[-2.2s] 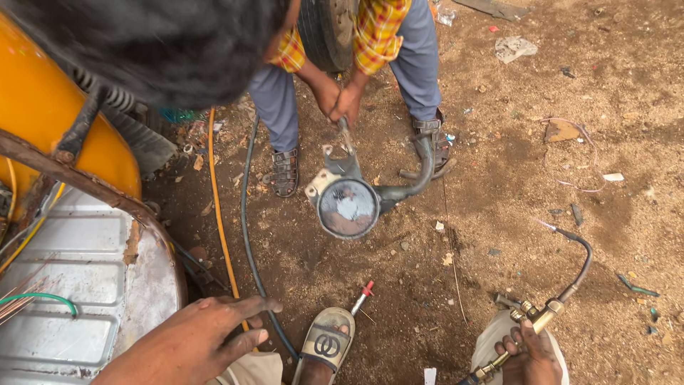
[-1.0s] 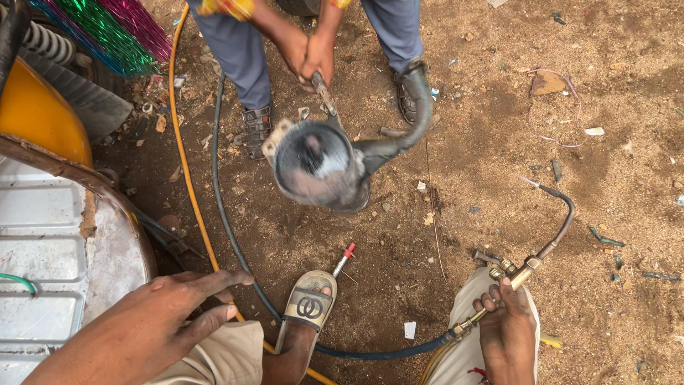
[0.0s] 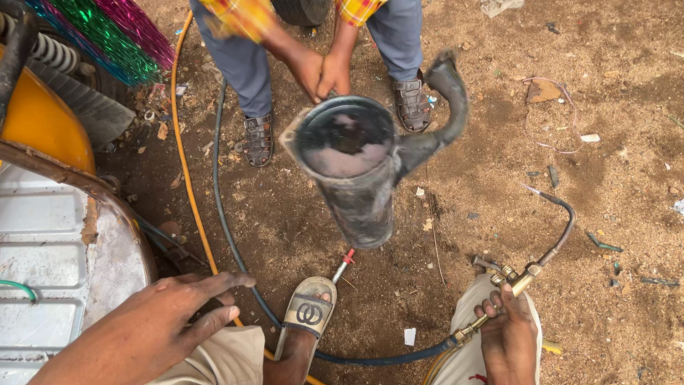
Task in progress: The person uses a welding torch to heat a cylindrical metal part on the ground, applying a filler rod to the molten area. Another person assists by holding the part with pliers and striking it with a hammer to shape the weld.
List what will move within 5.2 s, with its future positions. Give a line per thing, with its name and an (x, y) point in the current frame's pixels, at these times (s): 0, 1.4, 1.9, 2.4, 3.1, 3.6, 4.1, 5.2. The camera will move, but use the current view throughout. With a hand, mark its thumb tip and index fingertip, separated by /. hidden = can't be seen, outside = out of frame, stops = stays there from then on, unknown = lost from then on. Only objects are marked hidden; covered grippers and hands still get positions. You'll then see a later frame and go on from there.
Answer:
brass gas welding torch: (531, 272) (531, 272) (506, 269) (516, 266) (529, 263) (533, 256) (537, 248) (531, 267)
left hand: (234, 317)/(244, 281) (236, 306)/(245, 270) (244, 305)/(253, 273) (250, 305)/(261, 275) (242, 310)/(250, 280) (30, 259)/(113, 163) (113, 233)/(137, 223) (400, 107)/(383, 46)
right hand: (508, 288)/(502, 286) (506, 288)/(503, 285) (481, 276)/(480, 275) (445, 248)/(443, 251) (501, 260)/(498, 259) unknown

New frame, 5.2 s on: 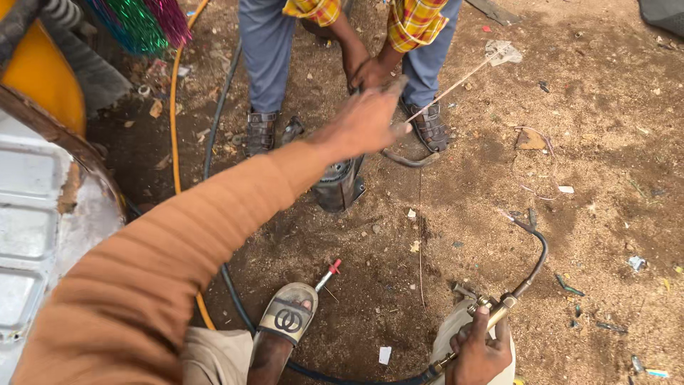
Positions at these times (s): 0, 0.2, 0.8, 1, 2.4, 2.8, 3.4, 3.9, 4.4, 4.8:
brass gas welding torch: (507, 304) (507, 301) (504, 301) (487, 295) (425, 236) (427, 233) (427, 232) (418, 226) (413, 222) (420, 223)
thin filler rod: (449, 90) (461, 59) hidden hidden hidden (447, 51) (445, 55) (384, 46) (411, 55) (433, 62)
left hand: (406, 133)/(399, 73) (422, 123)/(427, 67) (423, 102)/(426, 107) (395, 84)/(397, 92) (407, 107)/(417, 119) (406, 101)/(406, 112) (405, 100)/(407, 108) (370, 74)/(377, 85) (374, 56)/(391, 64) (383, 74)/(393, 83)
right hand: (482, 310)/(481, 306) (482, 308)/(482, 304) (480, 313)/(489, 305) (464, 305)/(475, 294) (410, 252)/(418, 245) (411, 250)/(420, 241) (410, 248)/(415, 243) (401, 240)/(408, 232) (398, 239)/(403, 232) (403, 239)/(410, 233)

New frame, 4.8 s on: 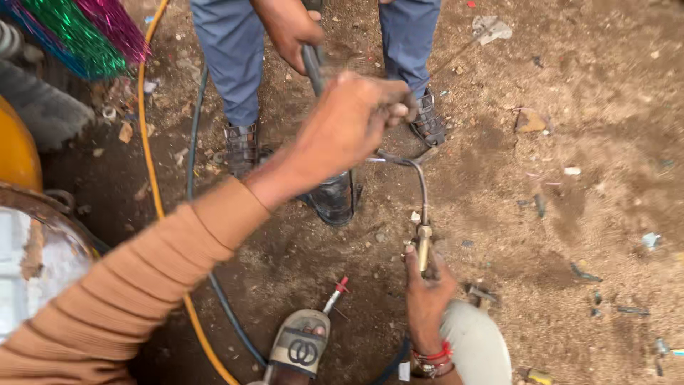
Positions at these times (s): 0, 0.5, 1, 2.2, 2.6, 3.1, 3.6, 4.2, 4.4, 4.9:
brass gas welding torch: (424, 232) (430, 229) (430, 238) (442, 238) (450, 242) (464, 255) (464, 261) (451, 270) (487, 269) (438, 222)
thin filler rod: (445, 64) (441, 43) (447, 88) hidden hidden (475, 106) hidden hidden hidden hidden
left hand: (384, 80)/(397, 90) (385, 105)/(396, 109) (386, 112)/(408, 125) (424, 122)/(436, 141) (418, 123)/(429, 138) (414, 126)/(426, 141) (403, 111)/(409, 125) (317, 132)/(327, 136) (295, 158)/(307, 158) (255, 226)/(272, 213)
right hand: (408, 252)/(414, 243) (413, 253)/(416, 248) (414, 255)/(420, 246) (425, 257)/(432, 249) (425, 259)/(426, 272) (436, 270)/(442, 290) (441, 278)/(446, 277) (429, 289)/(440, 277) (458, 284)/(468, 272) (407, 250)/(422, 231)

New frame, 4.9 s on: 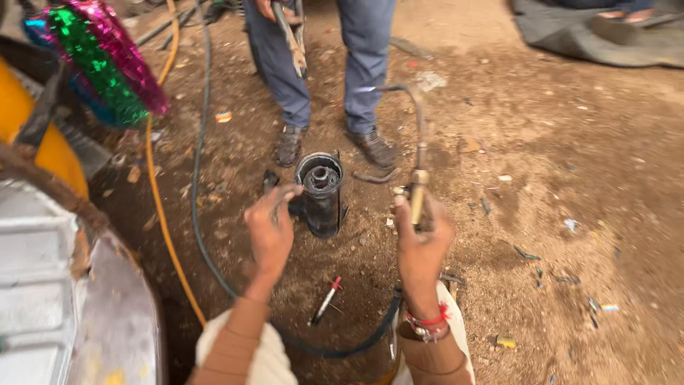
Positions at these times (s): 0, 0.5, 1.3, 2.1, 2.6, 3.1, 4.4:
brass gas welding torch: (419, 179) (375, 217) (380, 224) stops
thin filler rod: hidden (240, 218) (255, 200) (279, 227) hidden hidden hidden
left hand: (283, 197)/(297, 185) (233, 217)/(243, 213) (230, 212)/(218, 218) (255, 245)/(254, 249) (325, 257)/(333, 251) (345, 261)/(344, 255) (364, 264)/(350, 243)
right hand: (399, 200)/(408, 189) (356, 235)/(367, 238) (363, 241)/(368, 251) (363, 243)/(369, 253) (364, 243)/(370, 253) (364, 238)/(372, 233) (365, 237)/(367, 236)

